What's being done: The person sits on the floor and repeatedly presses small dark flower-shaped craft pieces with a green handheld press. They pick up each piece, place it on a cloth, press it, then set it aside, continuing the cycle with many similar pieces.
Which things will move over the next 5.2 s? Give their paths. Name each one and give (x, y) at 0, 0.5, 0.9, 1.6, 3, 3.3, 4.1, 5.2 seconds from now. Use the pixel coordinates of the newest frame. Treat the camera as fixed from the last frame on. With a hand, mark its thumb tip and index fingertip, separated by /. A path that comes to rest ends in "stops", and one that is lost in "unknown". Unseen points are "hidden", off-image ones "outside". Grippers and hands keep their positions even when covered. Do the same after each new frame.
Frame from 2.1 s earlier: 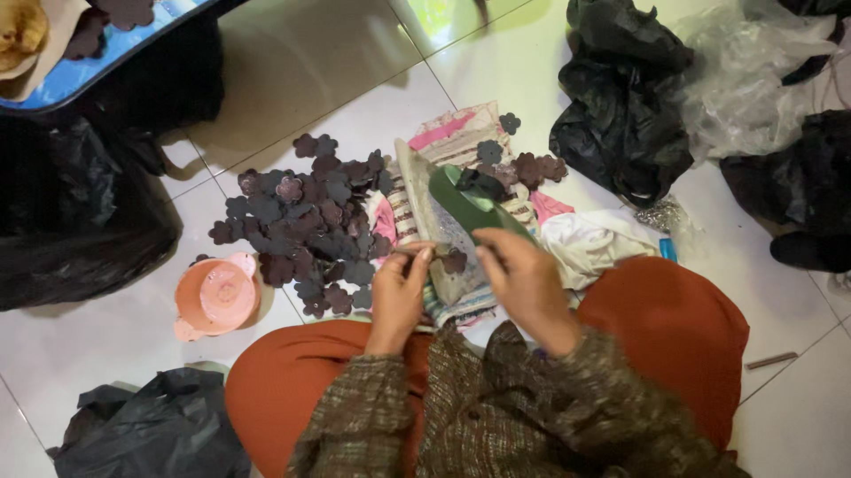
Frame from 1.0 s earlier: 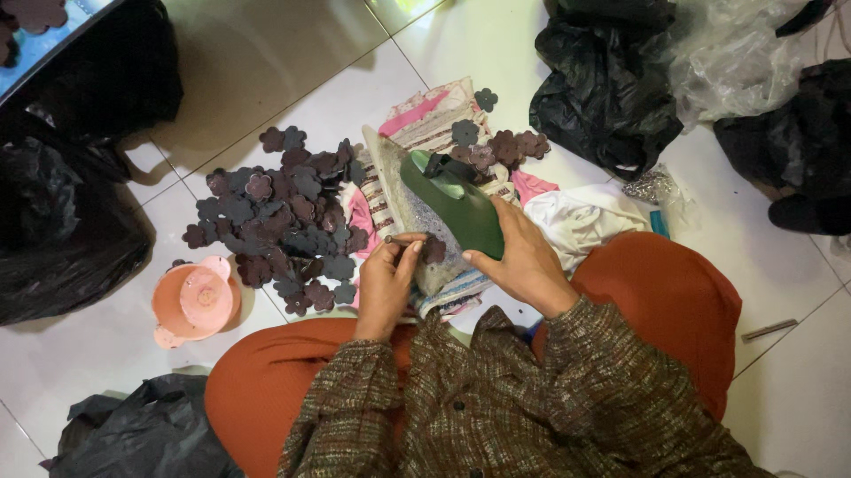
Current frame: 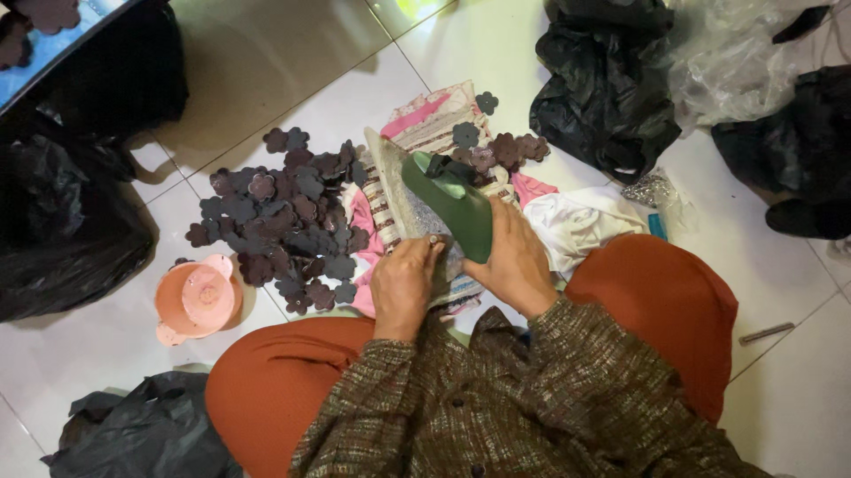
green plastic shoe last: (452, 206) (468, 217) (463, 266) (523, 261) (463, 257) (453, 199) (465, 213) (465, 213)
thin metal hole punch: (433, 242) (433, 250) (434, 250) (436, 250) hidden (431, 249) (409, 256) (243, 244)
left hand: (438, 246)/(431, 243) (433, 251)/(430, 242) (428, 256)/(428, 252) (429, 260)/(428, 259) (429, 253)/(425, 256) (435, 251)/(435, 243) (420, 253)/(422, 252) (241, 243)/(246, 229)
right hand: (466, 263)/(497, 196) (487, 297)/(523, 216) (488, 335)/(505, 252) (501, 341)/(521, 274) (475, 319)/(505, 238) (464, 257)/(496, 190) (462, 258)/(459, 257) (341, 206)/(337, 193)

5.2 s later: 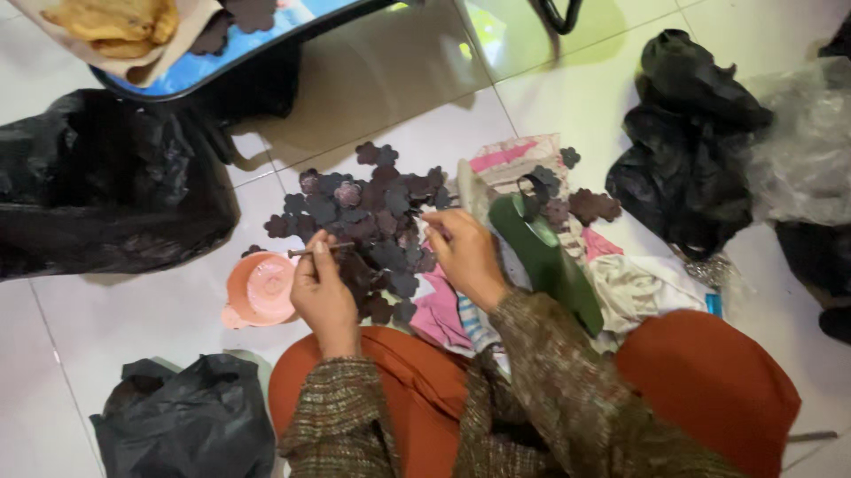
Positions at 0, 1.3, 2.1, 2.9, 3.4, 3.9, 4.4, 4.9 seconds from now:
green plastic shoe last: (545, 262) (545, 262) (537, 249) (539, 247) (789, 318) (557, 312) (553, 309) (627, 328)
thin metal hole punch: (320, 248) (460, 265) (474, 267) (515, 279) (517, 281) (515, 282) stops
left hand: (320, 247)/(325, 234) (474, 267)/(474, 258) (483, 276)/(484, 272) (515, 285)/(515, 278) (507, 289)/(513, 277) (498, 296)/(502, 292) (497, 298)/(498, 293) (505, 292)/(505, 285)
right hand: (426, 230)/(424, 217) (516, 315)/(508, 297) (558, 276)/(569, 247) (535, 313)/(573, 237) (607, 412)/(626, 349) (559, 378)/(600, 301) (557, 382)/(589, 304) (568, 385)/(600, 330)

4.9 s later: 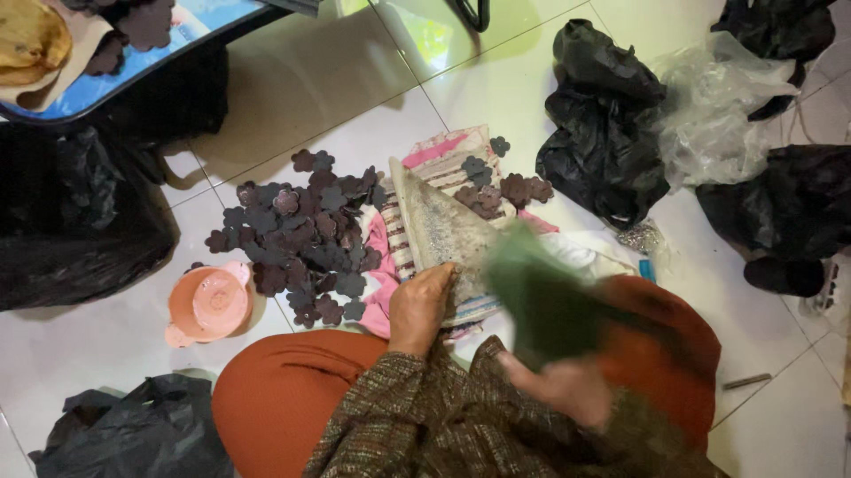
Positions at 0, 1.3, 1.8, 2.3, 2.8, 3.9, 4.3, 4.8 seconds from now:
green plastic shoe last: (543, 299) (476, 242) stops
thin metal hole punch: (453, 274) (438, 281) (355, 269) (244, 272) (269, 261) (297, 252) (292, 254) (380, 253)
dark flower-shaped cutout: hidden (460, 274) (465, 280) (510, 189) hidden hidden hidden hidden
left hand: (448, 282)/(448, 275) (449, 284)/(448, 271) (376, 264)/(377, 256) (240, 268)/(243, 252) (265, 256)/(271, 244) (296, 248)/(300, 237) (294, 249)/(299, 239) (396, 260)/(396, 251)
right hand: (506, 362)/(528, 306) (474, 278)/(481, 263) (479, 281)/(477, 281) (521, 193)/(531, 179) (344, 230)/(348, 217) (381, 260)/(373, 247) (375, 273)/(369, 265) (442, 265)/(449, 261)

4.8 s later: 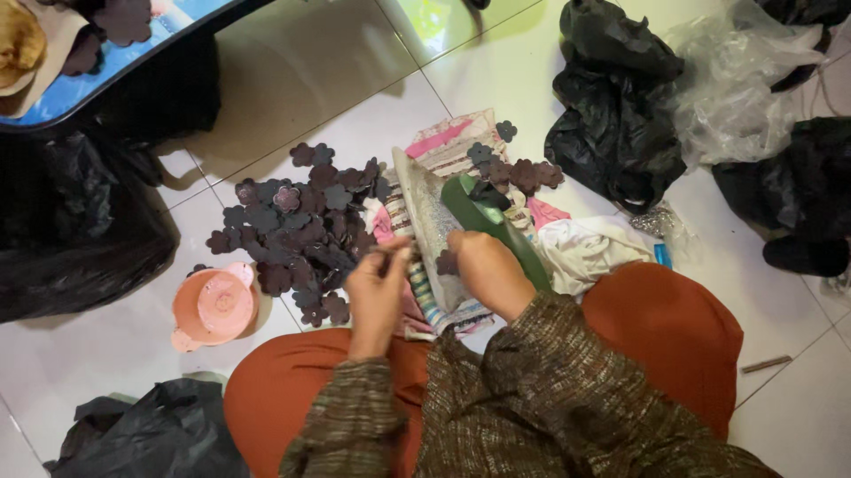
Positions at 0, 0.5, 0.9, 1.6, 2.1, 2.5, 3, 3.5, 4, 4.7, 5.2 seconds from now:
green plastic shoe last: (492, 226) (490, 230) (497, 243) (497, 243) (497, 244) (500, 244) (491, 222) (504, 277) (500, 279) (508, 276) (500, 278)
thin metal hole punch: (387, 248) (421, 250) (361, 253) (436, 254) (443, 255) (452, 259) (469, 262) hidden hidden hidden hidden
left hand: (404, 254)/(404, 245) (431, 257)/(433, 255) (371, 249)/(370, 238) (447, 262)/(448, 251) (450, 263)/(452, 252) (459, 266)/(462, 256) (465, 267)/(469, 260) (458, 274)/(462, 264) (457, 275)/(462, 262) (465, 272)/(464, 269) (470, 269)/(473, 258)
right hand: (452, 258)/(458, 253) (497, 271)/(498, 257) (444, 270)/(435, 261) (526, 274)/(538, 231) (523, 288)/(533, 238) (520, 287)/(533, 235) (490, 270)/(520, 214) (518, 336)/(542, 280) (501, 331)/(534, 264) (505, 324)/(534, 260) (510, 333)/(539, 270)

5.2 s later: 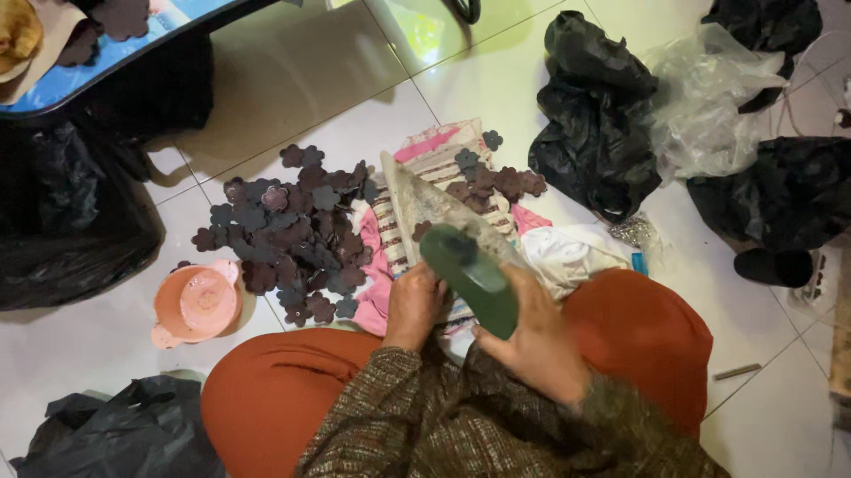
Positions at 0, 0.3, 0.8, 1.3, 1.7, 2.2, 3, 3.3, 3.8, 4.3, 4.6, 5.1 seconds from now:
green plastic shoe last: (471, 279) (486, 235) (488, 240) (488, 240) (488, 240) (488, 240) (480, 236) (494, 252) (492, 252) (485, 245) (479, 241) (494, 256)
thin metal hole punch: hidden (443, 263) (437, 275) (357, 268) (345, 263) (348, 260) (403, 258) (402, 259) (405, 258) (434, 270) (444, 272) (446, 269)
dark flower-shaped cutout: hidden hidden (457, 272) (467, 271) (509, 179) (530, 155) stops
left hand: (449, 275)/(453, 265) (449, 269)/(448, 253) (445, 280)/(446, 264) (360, 265)/(358, 251) (338, 260)/(340, 244) (345, 256)/(346, 242) (418, 264)/(418, 249) (416, 264)/(416, 249) (419, 265)/(418, 253) (440, 274)/(445, 267) stops
right hand: (486, 339)/(515, 277) (480, 284)/(518, 232) (470, 275)/(475, 253) (482, 272)/(485, 252) (501, 203)/(510, 177) (428, 247)/(415, 224) (478, 256)/(479, 232) (504, 262)/(510, 233) (502, 265)/(505, 237) (486, 282)/(514, 238) (482, 312)/(515, 235) (503, 344)/(526, 272)

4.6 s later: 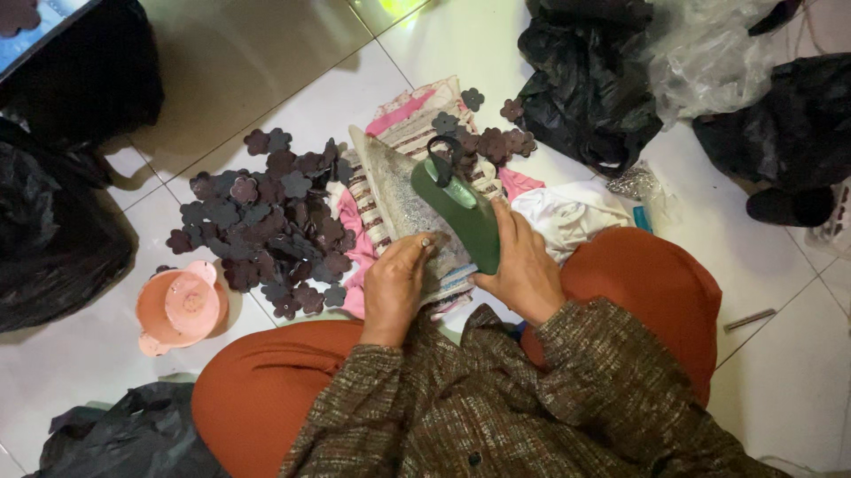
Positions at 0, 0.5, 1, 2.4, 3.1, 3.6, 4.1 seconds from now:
green plastic shoe last: (457, 212) (469, 229) (456, 271) (454, 256) (452, 196) (448, 204) (448, 204)
thin metal hole punch: (428, 247) (431, 244) hidden hidden (426, 243) (423, 260) (345, 246)
left hand: (426, 247)/(432, 237) (423, 253)/(432, 235) (420, 255)/(424, 252) (424, 252)/(427, 241) (427, 246)/(429, 236) (431, 262)/(432, 248) (354, 247)/(355, 234)
right hand: (474, 283)/(501, 199) (495, 316)/(513, 240) (481, 329)/(508, 243) (490, 333)/(513, 251) (467, 257)/(495, 179) (454, 251)/(460, 220) (466, 250)/(468, 216)

